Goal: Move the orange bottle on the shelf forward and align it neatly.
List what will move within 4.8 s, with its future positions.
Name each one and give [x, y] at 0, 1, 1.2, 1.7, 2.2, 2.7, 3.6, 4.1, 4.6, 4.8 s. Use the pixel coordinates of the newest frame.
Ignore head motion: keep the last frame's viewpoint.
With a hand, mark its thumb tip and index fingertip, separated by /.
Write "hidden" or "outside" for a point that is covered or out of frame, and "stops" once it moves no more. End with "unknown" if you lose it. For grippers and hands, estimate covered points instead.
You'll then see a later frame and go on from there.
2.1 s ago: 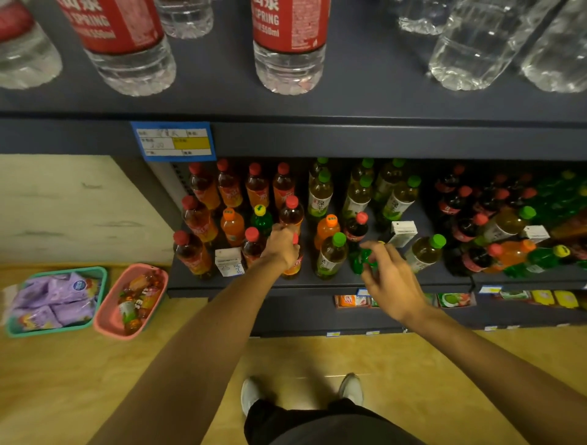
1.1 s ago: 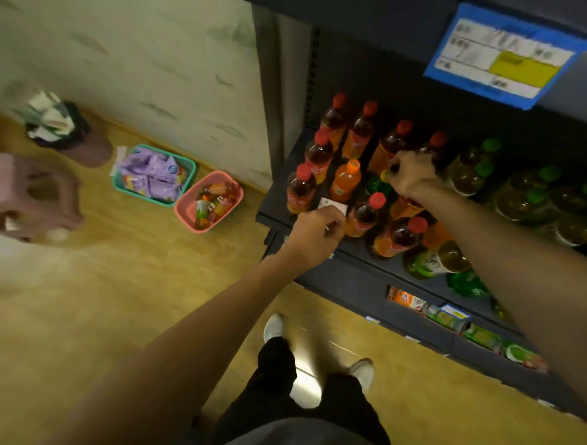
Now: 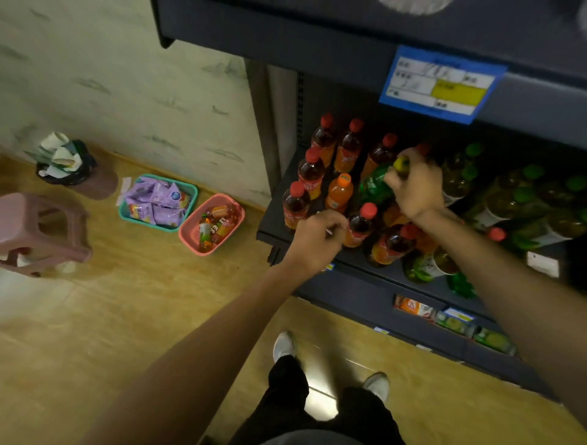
green soda bottle with yellow cap: [379, 184] outside outside outside outside outside outside outside outside outside
left hand: [338, 228]/[347, 229] outside outside outside outside outside outside outside outside outside
right hand: [390, 169]/[400, 159] outside outside unknown

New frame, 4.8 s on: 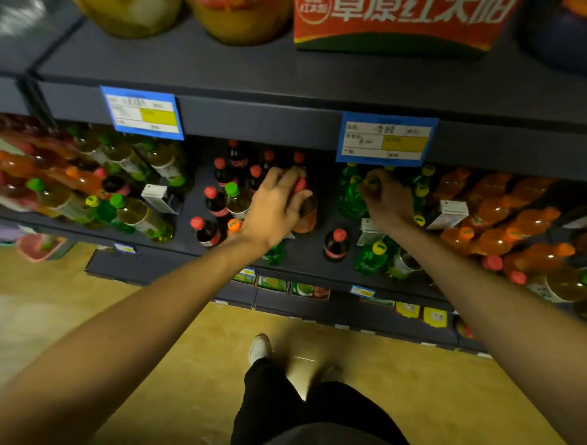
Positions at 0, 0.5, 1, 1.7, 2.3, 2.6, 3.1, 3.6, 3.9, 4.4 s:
green soda bottle with yellow cap: [358, 198] [347, 219] [346, 222] [347, 224] [347, 224] [347, 224] hidden hidden hidden hidden
iced tea bottle with red cap: [304, 209] [303, 254] [304, 261] [330, 271] [207, 321] [73, 355] outside outside outside outside
left hand: [307, 191]/[299, 173] [305, 239]/[294, 219] [311, 248]/[301, 228] [335, 250]/[327, 227] [222, 276]/[191, 274] [96, 284]/[61, 290] outside outside outside outside
right hand: [360, 184]/[368, 176] [346, 218]/[349, 204] [347, 213]/[353, 200] [380, 225]/[379, 221] [238, 296]/[233, 270] [117, 331]/[109, 281] outside outside outside outside

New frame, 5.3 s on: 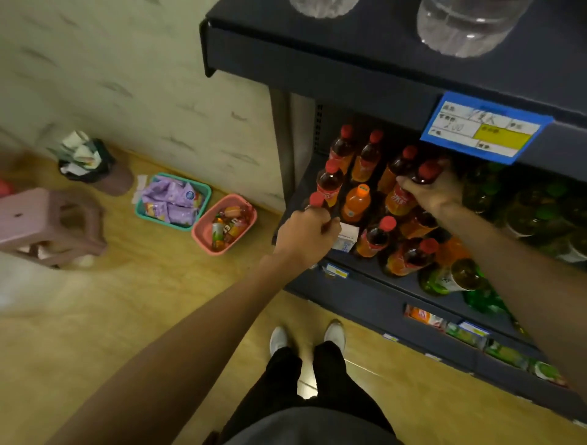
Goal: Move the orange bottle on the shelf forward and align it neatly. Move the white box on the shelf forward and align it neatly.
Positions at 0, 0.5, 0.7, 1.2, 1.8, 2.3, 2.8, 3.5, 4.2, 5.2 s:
iced tea bottle with red cap: [406, 193] [399, 200] [394, 203] [392, 207] [402, 206] stops
orange soda bottle: [356, 204] [356, 204] [356, 204] [356, 204] [356, 204] [355, 205] [354, 205] [400, 192] [417, 301] outside
left hand: [336, 218]/[320, 233] [342, 222]/[332, 241] [338, 222]/[329, 242] [342, 224]/[334, 245] [358, 221]/[351, 241] [319, 224]/[313, 243] [317, 227]/[311, 246] [353, 211]/[338, 233] [358, 262]/[331, 279] outside
right hand: [397, 175]/[427, 167] [390, 196]/[406, 178] [390, 205]/[403, 185] [384, 214]/[398, 195] [373, 180]/[380, 167] [357, 206]/[356, 187] [364, 198]/[356, 183] [407, 163]/[422, 156] [461, 232]/[479, 267] outside

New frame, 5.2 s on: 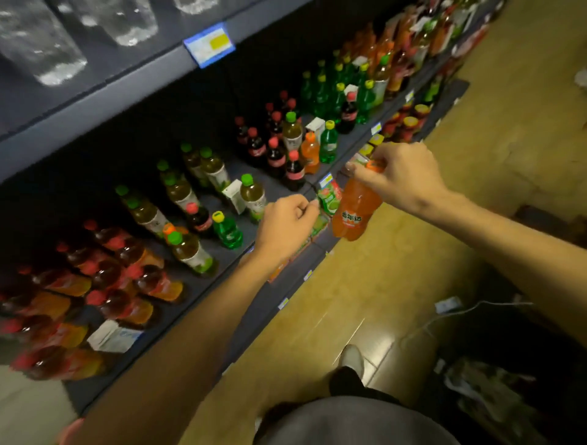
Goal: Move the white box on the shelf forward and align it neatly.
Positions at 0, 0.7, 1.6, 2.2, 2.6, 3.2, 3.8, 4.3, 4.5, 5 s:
orange soda bottle: [358, 204] [501, 102] outside outside outside outside outside outside [449, 1] [411, 53]
iced tea bottle with red cap: [400, 72] [400, 72] [400, 72] [400, 72] [400, 72] [400, 72] [399, 68] [403, 75] [410, 80] [428, 98]
left hand: [315, 199]/[299, 221] [452, 104]/[433, 118] [497, 23]/[484, 35] [465, 12]/[463, 22] [435, 15]/[442, 20] [424, 23]/[428, 30] [415, 43]/[400, 42] [417, 50]/[406, 54] [427, 51]/[417, 55] [444, 65]/[430, 70]
right hand: [347, 165]/[381, 174] [501, 64]/[515, 85] outside outside outside outside outside outside [434, 3]/[433, 6] [403, 58]/[399, 56]

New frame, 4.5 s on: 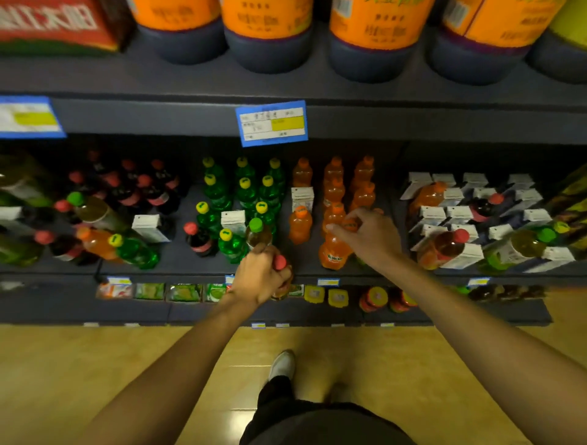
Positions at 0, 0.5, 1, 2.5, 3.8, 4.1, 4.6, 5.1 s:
orange soda bottle: [338, 244] [299, 248] [301, 253] hidden hidden hidden hidden hidden
iced tea bottle with red cap: [281, 275] [257, 323] [255, 310] [89, 409] outside outside outside outside
left hand: [288, 271]/[276, 262] [263, 315]/[249, 300] [259, 309]/[247, 293] [25, 429]/[11, 433] outside outside outside outside
right hand: [329, 224]/[343, 224] [293, 245]/[303, 236] [296, 248]/[308, 240] outside/[36, 405] outside outside outside outside

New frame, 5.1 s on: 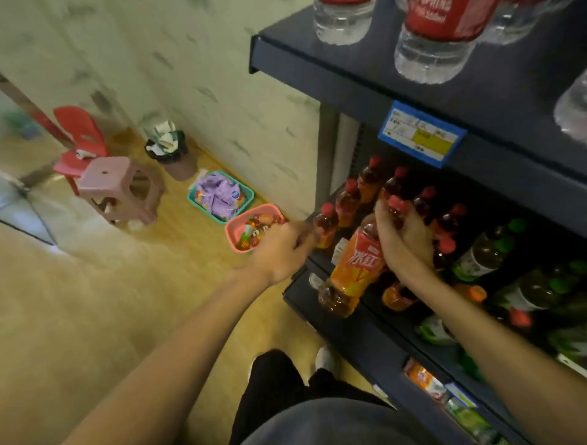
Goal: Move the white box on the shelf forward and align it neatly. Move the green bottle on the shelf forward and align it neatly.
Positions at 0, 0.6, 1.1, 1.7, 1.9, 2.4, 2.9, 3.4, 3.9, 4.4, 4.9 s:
iced tea bottle with red cap: [360, 261] [360, 274] [354, 258] [371, 217] [367, 221] stops
small white carton: [340, 250] [340, 250] [340, 250] [340, 250] [340, 250] [340, 250] [340, 250] [340, 250] [340, 252] [334, 256] [352, 256]
left hand: [320, 228]/[313, 250] [315, 229]/[303, 240] [301, 234]/[298, 245] [294, 229]/[283, 242] [297, 228]/[286, 241] [296, 228]/[288, 241] [307, 231]/[297, 244] [302, 223]/[295, 235] [277, 219]/[272, 235] [273, 228]/[267, 243] [307, 229]/[294, 241]
right hand: [381, 202]/[382, 201] [381, 241]/[393, 256] [357, 226]/[382, 237] [361, 195]/[386, 189] [359, 202]/[383, 197] [363, 204]/[378, 208] [363, 207]/[379, 202] [339, 244]/[348, 235] [342, 254]/[345, 246] [335, 256]/[339, 254] [341, 250]/[364, 246]

